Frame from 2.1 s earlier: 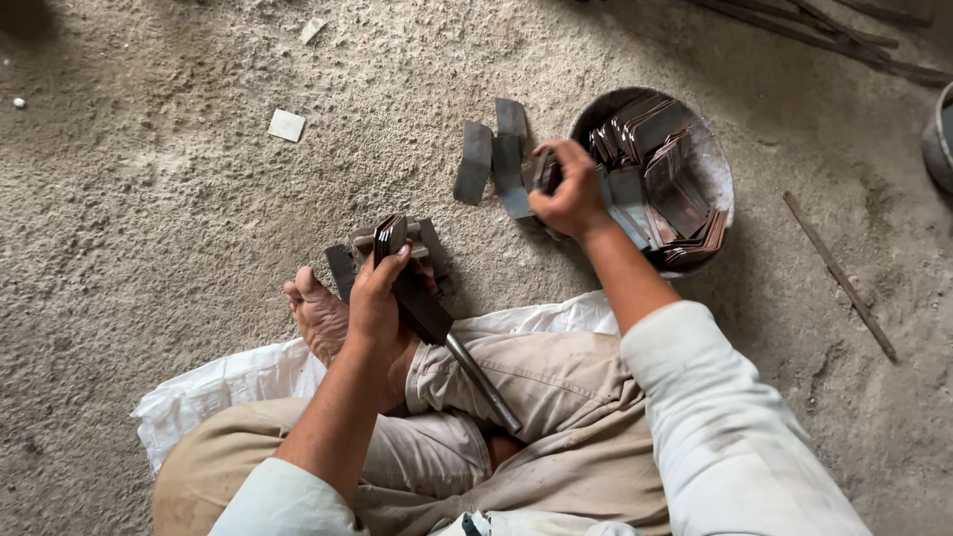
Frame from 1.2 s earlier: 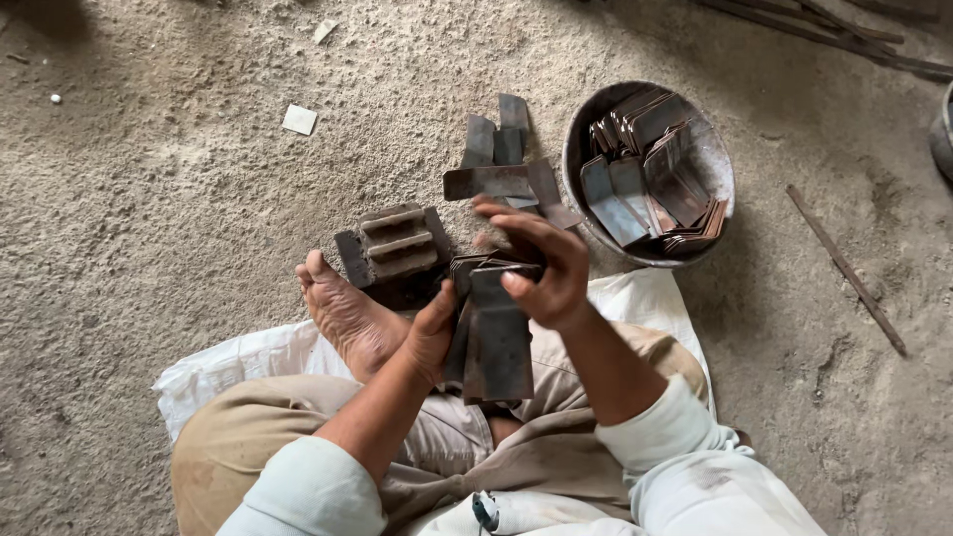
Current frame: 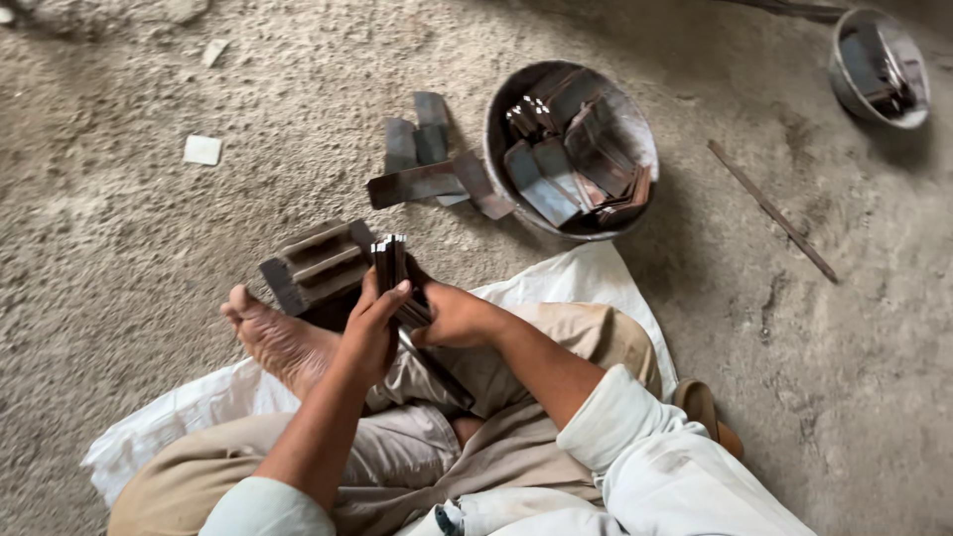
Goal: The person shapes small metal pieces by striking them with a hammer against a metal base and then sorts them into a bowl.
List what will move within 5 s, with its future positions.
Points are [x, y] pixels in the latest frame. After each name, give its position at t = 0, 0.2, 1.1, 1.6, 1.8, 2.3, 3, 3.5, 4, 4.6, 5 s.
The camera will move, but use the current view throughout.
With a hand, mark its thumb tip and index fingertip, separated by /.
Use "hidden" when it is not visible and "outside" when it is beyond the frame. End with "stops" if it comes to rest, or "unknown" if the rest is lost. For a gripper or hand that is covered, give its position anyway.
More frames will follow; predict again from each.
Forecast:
stack of bent metal plates: [396, 278] [402, 280] [388, 283] [430, 241] [491, 178] [546, 148] [541, 158] [541, 159] [549, 175] stops
brown bent metal plate: [412, 185] [412, 185] [412, 185] [412, 185] [412, 185] [412, 185] [412, 185] [412, 185] [418, 186] [396, 243] [326, 261]
left hand: [402, 288]/[396, 259] [407, 291]/[392, 263] [390, 284]/[378, 274] [386, 272]/[389, 252] [396, 275]/[398, 257] [429, 296]/[422, 275] [436, 306]/[424, 284] [441, 310]/[423, 284] [440, 312]/[424, 281] [398, 278]/[382, 231] [289, 245]/[338, 225]
right hand: [415, 342]/[411, 317] [427, 346]/[413, 319] [397, 334]/[407, 291] [426, 272]/[440, 260] [483, 215]/[505, 203] [541, 179]/[565, 166] [534, 192]/[557, 156] [531, 197]/[563, 156] [446, 189]/[465, 157] [415, 209]/[396, 191] [382, 163]/[427, 129]

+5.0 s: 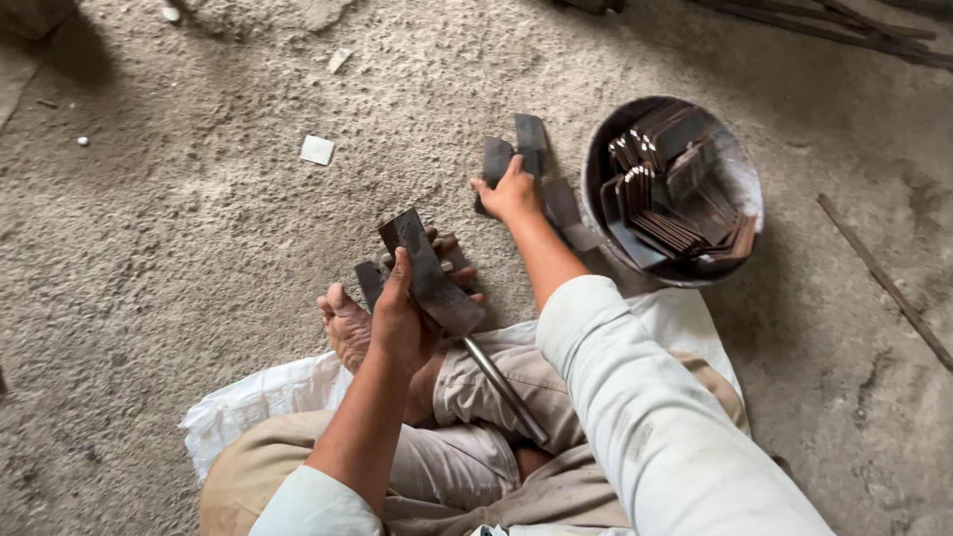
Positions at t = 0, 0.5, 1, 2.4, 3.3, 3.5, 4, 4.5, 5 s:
blue-grey bent metal plate: [494, 167] [482, 188] [415, 272] hidden hidden hidden hidden hidden hidden
dark grey bent metal plate: [530, 164] [530, 164] [527, 183] [435, 273] hidden hidden hidden hidden hidden
pinkish bent metal plate: [567, 213] [567, 213] [567, 213] [490, 210] [425, 273] [427, 274] hidden hidden hidden
grey bent metal plate: [530, 134] [530, 134] [530, 134] [530, 134] [529, 142] [507, 175] [445, 295] [474, 303] [502, 325]
left hand: [399, 254]/[440, 240] [372, 246]/[423, 232] [400, 251]/[423, 243] [396, 244]/[444, 248] [402, 253]/[436, 248] [395, 250]/[436, 245] [437, 274]/[446, 278] [453, 296]/[472, 305] [487, 316]/[490, 318]
right hand: [473, 181]/[519, 153] [501, 200]/[480, 187] [530, 232]/[525, 203] [518, 260]/[508, 236] [534, 150]/[540, 147] [525, 190]/[506, 187] [472, 344]/[472, 292] [517, 342]/[498, 319] [555, 365]/[536, 333]

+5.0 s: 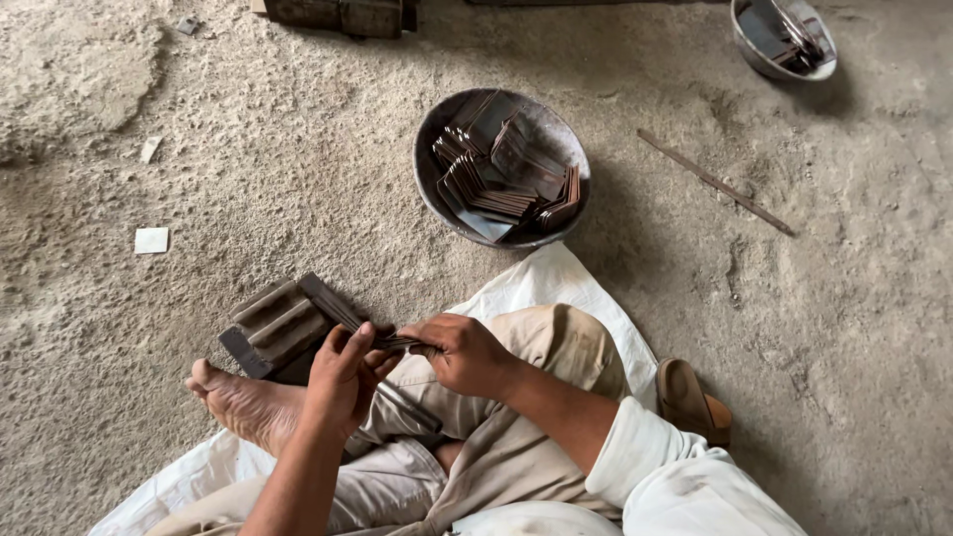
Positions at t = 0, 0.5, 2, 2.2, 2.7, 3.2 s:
left hand: [357, 327]/[366, 328] [382, 329]/[373, 316] [382, 355]/[360, 312] [340, 336]/[320, 295] [390, 354]/[351, 321] [435, 397]/[443, 383]
right hand: [433, 348]/[401, 327] [431, 336]/[405, 324] [377, 377]/[362, 301] [459, 334]/[379, 299] [456, 307]/[372, 313] [526, 272]/[511, 248]

